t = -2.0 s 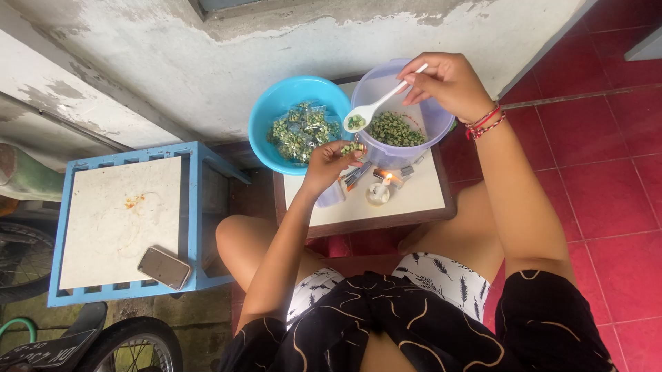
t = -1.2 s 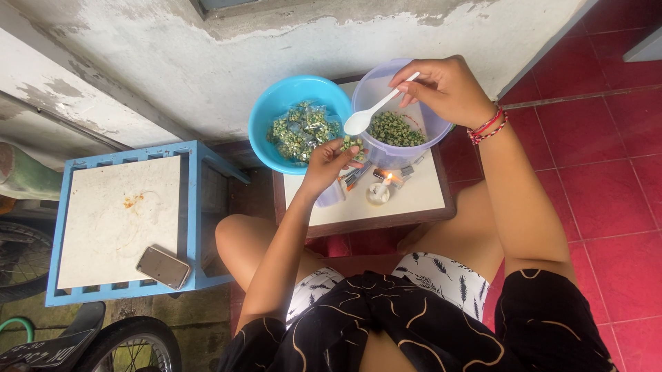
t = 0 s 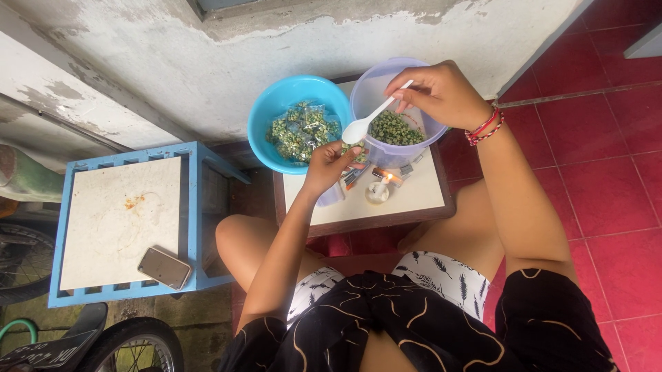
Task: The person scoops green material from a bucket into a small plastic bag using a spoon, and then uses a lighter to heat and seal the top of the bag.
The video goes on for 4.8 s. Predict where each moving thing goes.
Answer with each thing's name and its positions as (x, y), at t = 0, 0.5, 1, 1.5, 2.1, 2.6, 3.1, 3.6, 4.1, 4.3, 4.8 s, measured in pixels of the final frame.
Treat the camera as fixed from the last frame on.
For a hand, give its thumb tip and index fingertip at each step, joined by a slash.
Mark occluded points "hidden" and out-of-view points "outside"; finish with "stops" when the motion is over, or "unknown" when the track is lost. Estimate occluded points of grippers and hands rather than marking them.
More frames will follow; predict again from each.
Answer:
white plastic spoon: (372, 116) (401, 75) (392, 131) stops
small plastic bag of green peas: (356, 153) (351, 148) (351, 151) (374, 177) (383, 209) (399, 220) (394, 241) (394, 253) (390, 247) (389, 242) (391, 248)
left hand: (359, 151)/(364, 148) (349, 148)/(340, 162) (345, 152)/(348, 148) (373, 168)/(372, 162) (373, 191)/(374, 185) (333, 224)/(324, 242) (379, 231)/(369, 199) (376, 242)/(389, 236) (383, 238)/(386, 232) (379, 228)/(381, 223) (383, 235)/(385, 233)
right hand: (399, 91)/(387, 97) (440, 52)/(435, 53) (400, 116)/(393, 116) (376, 159)/(373, 159) (389, 186)/(389, 184) (411, 202)/(412, 197) (404, 223)/(403, 221) (405, 233)/(401, 230) (401, 236)/(398, 233) (400, 232)/(398, 226) (402, 240)/(399, 230)

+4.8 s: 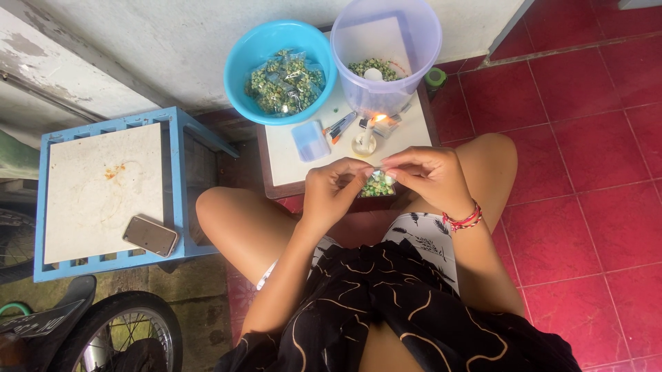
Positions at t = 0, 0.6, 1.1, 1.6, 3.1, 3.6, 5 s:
small plastic bag of green peas: (376, 183) (380, 192) (375, 180) (367, 151) (366, 139) (373, 138) (379, 138)
left hand: (368, 171)/(370, 169) (371, 178)/(377, 179) (367, 164)/(371, 163) (360, 148)/(358, 150) (360, 135)/(359, 141) (368, 133)/(366, 138) (375, 132)/(373, 138)
right hand: (387, 174)/(384, 164) (384, 178)/(388, 177) (388, 165)/(386, 165) (379, 142)/(375, 145) (376, 128)/(376, 137) (384, 128)/(383, 136) (391, 126)/(390, 134)

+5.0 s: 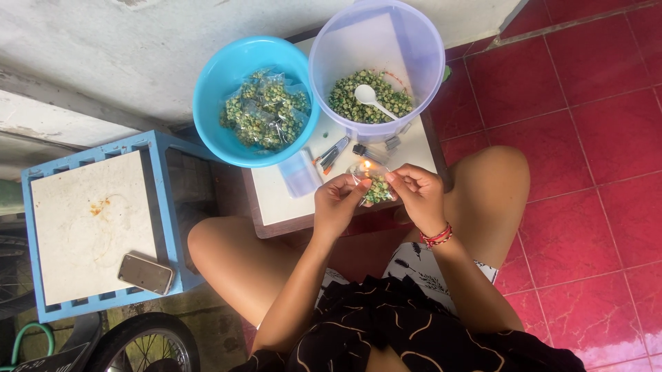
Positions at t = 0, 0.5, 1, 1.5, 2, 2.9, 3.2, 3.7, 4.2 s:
small plastic bag of green peas: (375, 188) (356, 191) (374, 211) (365, 238) (366, 243) (372, 234) (366, 222) (362, 196) (358, 192)
left hand: (371, 182)/(368, 185) (348, 188)/(346, 193) (369, 209)/(363, 209) (360, 238)/(354, 236) (357, 250)/(352, 241) (363, 242)/(358, 233) (359, 225)/(356, 217) (355, 193)/(353, 190) (351, 184)/(349, 190)
right hand: (388, 174)/(388, 183) (366, 178)/(366, 186) (388, 181)/(379, 188) (367, 221)/(367, 226) (376, 227)/(375, 231) (385, 218)/(385, 220) (379, 213)/(377, 216) (375, 191)/(374, 203) (369, 184)/(370, 197)

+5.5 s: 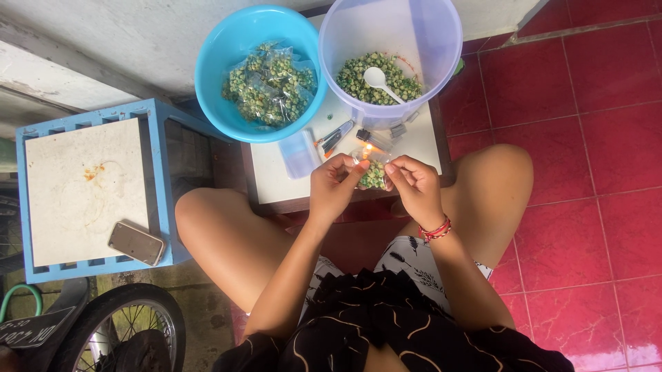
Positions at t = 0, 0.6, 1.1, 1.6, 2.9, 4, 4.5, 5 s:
small plastic bag of green peas: (372, 173) (364, 170) (382, 175) (357, 171) (363, 169) (386, 210) (377, 237) (358, 253)
left hand: (368, 163)/(362, 170) (359, 162)/(354, 171) (377, 164)/(372, 171) (349, 162)/(345, 170) (354, 161)/(350, 170) (381, 212)/(374, 208) (376, 238)/(370, 228) (365, 255)/(360, 248)
right hand: (388, 165)/(386, 178) (380, 163)/(377, 177) (399, 167)/(395, 181) (372, 163)/(370, 175) (377, 162)/(375, 174) (395, 202)/(394, 194) (380, 230)/(384, 208) (364, 248)/(369, 211)

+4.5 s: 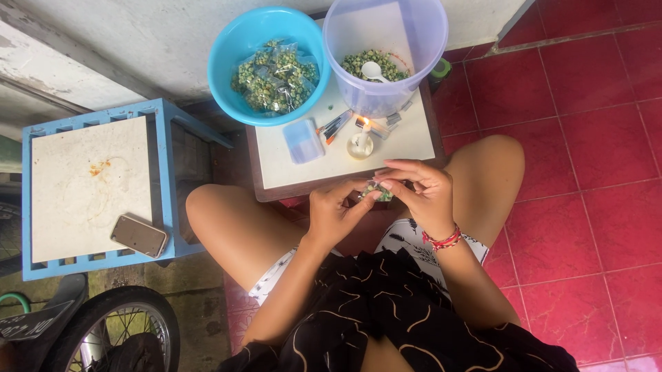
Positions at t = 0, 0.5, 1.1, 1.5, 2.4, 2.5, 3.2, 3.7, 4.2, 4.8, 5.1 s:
small plastic bag of green peas: (378, 191) (361, 205) (363, 204) (360, 212) (364, 206) (365, 203) (357, 212) (359, 209) (362, 206) (236, 94) (243, 83)
left hand: (376, 193)/(371, 185) (367, 207)/(363, 201) (359, 207)/(355, 198) (370, 215)/(364, 208) (361, 209)/(357, 202) (364, 207)/(355, 202) (343, 194)/(343, 214) (348, 192)/(347, 215) (351, 190)/(351, 212) (246, 100)/(233, 109) (246, 92)/(235, 85)
right hand: (381, 183)/(384, 162) (366, 200)/(370, 165) (380, 195)/(384, 179) (362, 207)/(361, 202) (383, 192)/(378, 194) (381, 192)/(375, 192) (369, 198)/(360, 213) (373, 201)/(360, 210) (375, 198)/(362, 210) (473, 153)/(484, 142) (472, 163)/(487, 149)

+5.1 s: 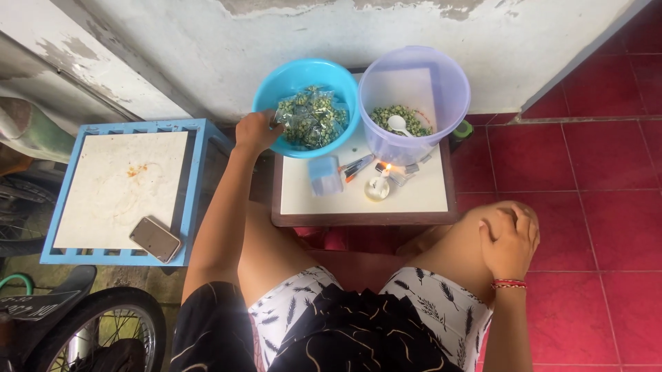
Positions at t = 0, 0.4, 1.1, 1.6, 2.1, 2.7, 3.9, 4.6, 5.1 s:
empty clear plastic bag: hidden hidden hidden hidden (317, 185) (366, 246) (357, 235) (352, 244) (359, 259)
left hand: (280, 127)/(272, 119) (274, 129)/(279, 127) (327, 193)/(324, 181) (325, 191)/(326, 191) (321, 192)/(324, 194) (359, 251)/(362, 252) (352, 240)/(349, 240) (355, 260)/(356, 264) (362, 265)/(360, 253)
right hand: (482, 223)/(498, 212) (489, 208)/(499, 200) (490, 197)/(494, 202) (487, 200)/(487, 206) (461, 197)/(463, 208) (368, 250)/(364, 233) (366, 248)/(371, 230) (365, 248)/(351, 244) (348, 265)/(350, 261)

